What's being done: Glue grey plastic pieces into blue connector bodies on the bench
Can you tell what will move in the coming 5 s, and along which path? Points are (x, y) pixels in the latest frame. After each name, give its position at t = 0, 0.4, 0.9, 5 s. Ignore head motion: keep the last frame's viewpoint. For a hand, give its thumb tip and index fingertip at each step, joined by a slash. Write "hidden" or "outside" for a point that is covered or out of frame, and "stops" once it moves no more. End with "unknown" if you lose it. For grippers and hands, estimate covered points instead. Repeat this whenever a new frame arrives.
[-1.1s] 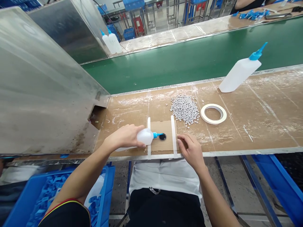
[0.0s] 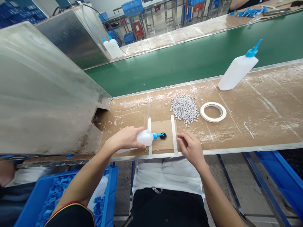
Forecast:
white glue bottle with blue nozzle: (145, 138) (145, 139) (146, 138) (105, 100)
left hand: (145, 147)/(143, 136) (145, 149)/(142, 138) (146, 147)/(143, 136) (120, 129)/(118, 124)
right hand: (179, 138)/(176, 138) (179, 138)/(176, 138) (179, 138)/(176, 138) (201, 160)/(201, 169)

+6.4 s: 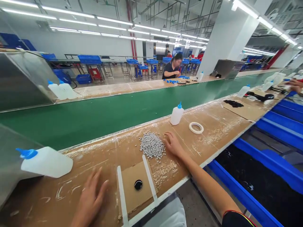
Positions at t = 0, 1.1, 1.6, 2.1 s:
pile of small grey plastic pieces: (152, 146) (156, 143) (157, 144) (159, 143)
left hand: (102, 185)/(100, 167) (157, 153)/(160, 138) (149, 126)/(150, 123) (154, 135)/(159, 133)
right hand: (165, 138)/(163, 133) (148, 159)/(156, 139) (148, 159)/(146, 154) (149, 157)/(149, 154)

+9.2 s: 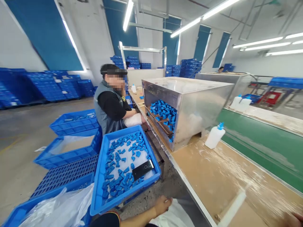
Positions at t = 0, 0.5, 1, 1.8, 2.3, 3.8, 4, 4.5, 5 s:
bunch of blue connector bodies: (221, 126) (221, 126) (221, 126) (221, 126) (221, 126) (237, 137) (236, 139) (250, 154) (249, 178)
left hand: (174, 201)/(173, 207) (192, 201)/(190, 201) (235, 185)/(233, 174) (261, 190)/(263, 187) (261, 190)/(264, 185) (236, 132)/(229, 127) (237, 131)/(231, 127) (257, 146)/(253, 143) (253, 162)/(253, 160)

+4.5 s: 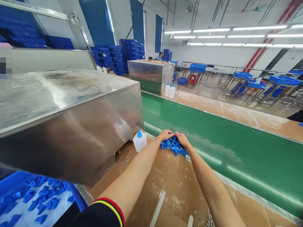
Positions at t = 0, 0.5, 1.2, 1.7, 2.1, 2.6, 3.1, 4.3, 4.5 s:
bunch of blue connector bodies: (173, 144) (168, 175) (165, 173) stops
left hand: (175, 136)/(174, 134) (168, 161)/(169, 156) outside outside outside outside outside outside outside
right hand: (172, 133)/(172, 136) (177, 157)/(178, 156) outside outside outside outside outside outside outside

